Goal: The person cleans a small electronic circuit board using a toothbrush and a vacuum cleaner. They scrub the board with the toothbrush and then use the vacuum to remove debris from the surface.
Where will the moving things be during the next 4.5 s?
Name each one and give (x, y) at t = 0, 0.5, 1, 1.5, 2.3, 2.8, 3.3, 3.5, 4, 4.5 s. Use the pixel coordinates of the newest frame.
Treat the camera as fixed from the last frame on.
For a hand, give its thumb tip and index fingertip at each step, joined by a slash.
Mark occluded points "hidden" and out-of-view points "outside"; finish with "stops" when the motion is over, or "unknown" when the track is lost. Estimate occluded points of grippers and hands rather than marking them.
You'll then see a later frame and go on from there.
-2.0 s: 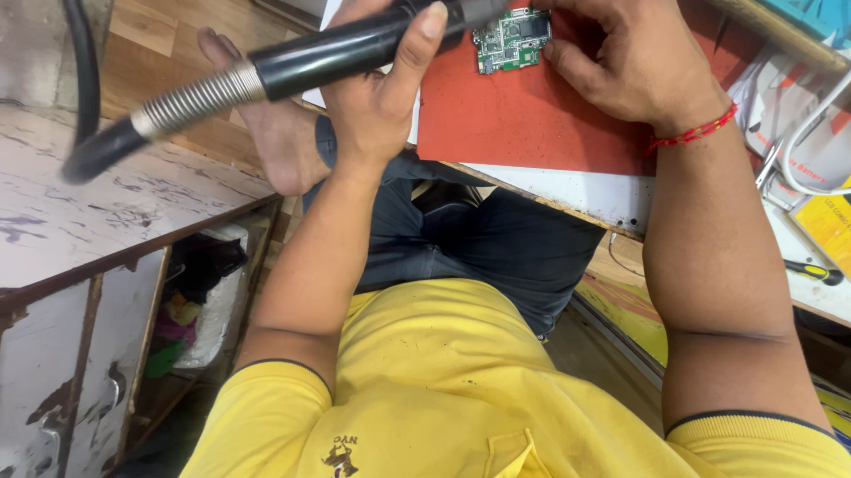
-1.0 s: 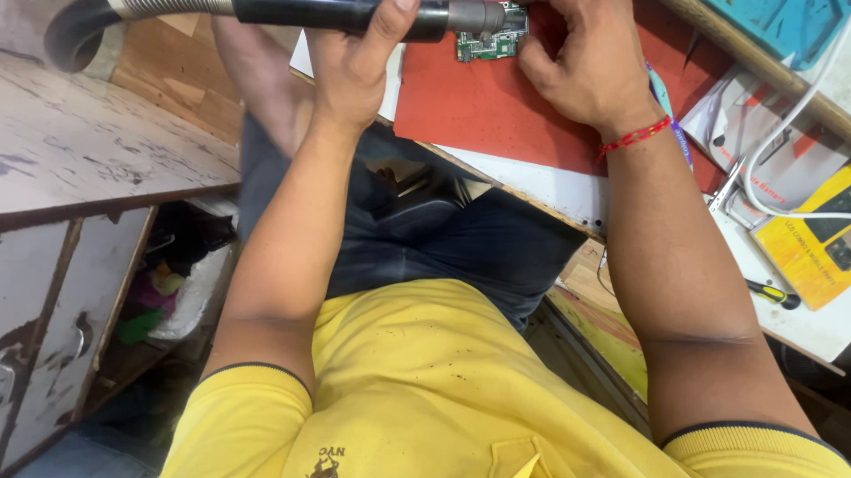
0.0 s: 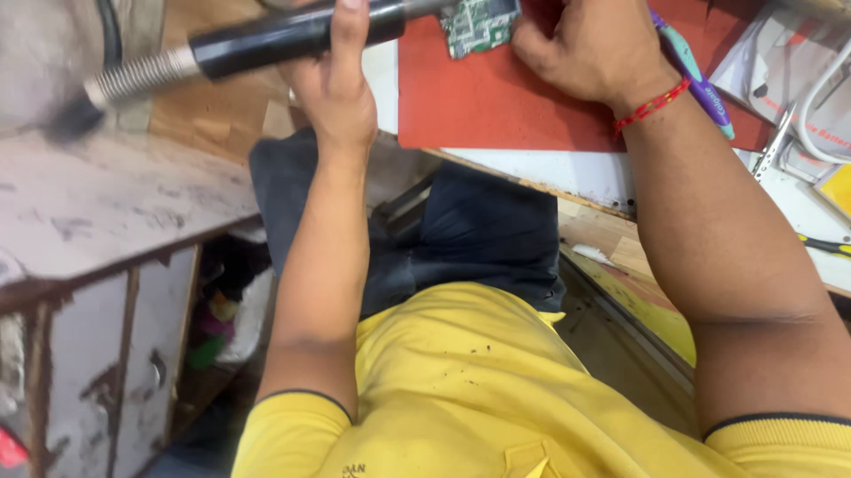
black hot air gun with hose: (266, 41) (308, 38) (312, 41) (302, 49) (304, 58) (308, 74) (325, 66) (302, 73) (319, 61) (328, 69)
left hand: (361, 3)/(359, 5) (407, 13)/outside (394, 12)/outside (392, 27)/(393, 4) (408, 16)/(402, 0) (399, 41)/(396, 27) (422, 39)/(417, 26) (404, 30)/(398, 17) (414, 28)/(405, 6) (420, 21)/(411, 3)
right hand: (530, 27)/(538, 7) (528, 22)/outside (534, 11)/outside (539, 46)/outside (532, 35)/outside (531, 48)/(518, 2) (539, 53)/(525, 6) (535, 47)/(523, 2) (528, 33)/outside (531, 28)/outside

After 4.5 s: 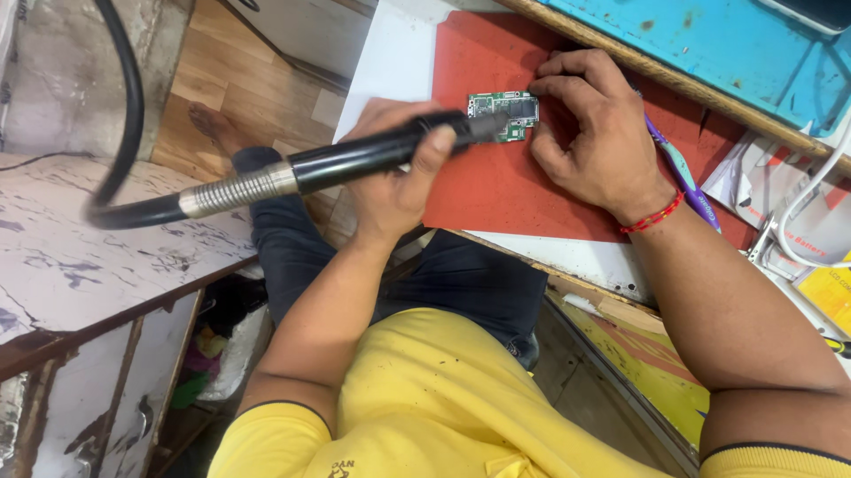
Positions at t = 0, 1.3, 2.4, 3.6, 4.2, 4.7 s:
black hot air gun with hose: (351, 161) (351, 164) (349, 160) (337, 145) (340, 152) (332, 152)
left hand: (443, 128)/(434, 103) (443, 133)/(433, 107) (442, 137)/(435, 109) (434, 125)/(425, 100) (435, 116)/(418, 90) (430, 113)/(416, 88)

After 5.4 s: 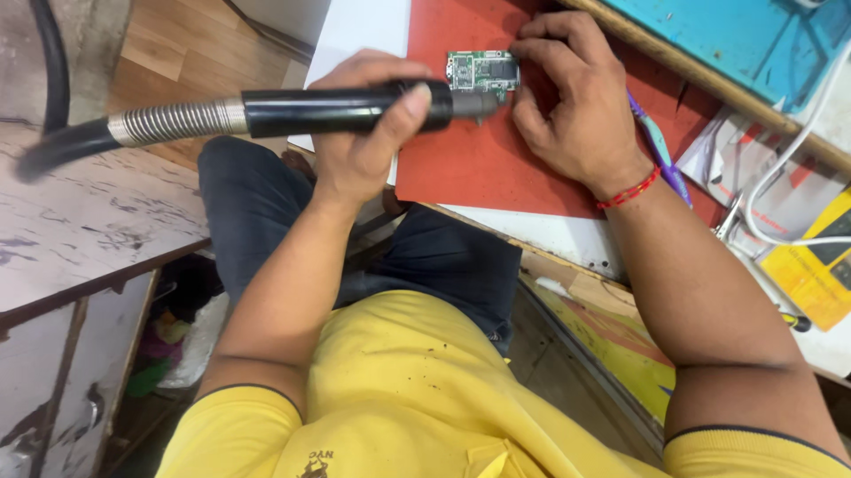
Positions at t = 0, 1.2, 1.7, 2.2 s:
left hand: (413, 98)/(411, 75) (416, 78)/(403, 48) (419, 79)/(411, 55) (413, 78)/(404, 56)

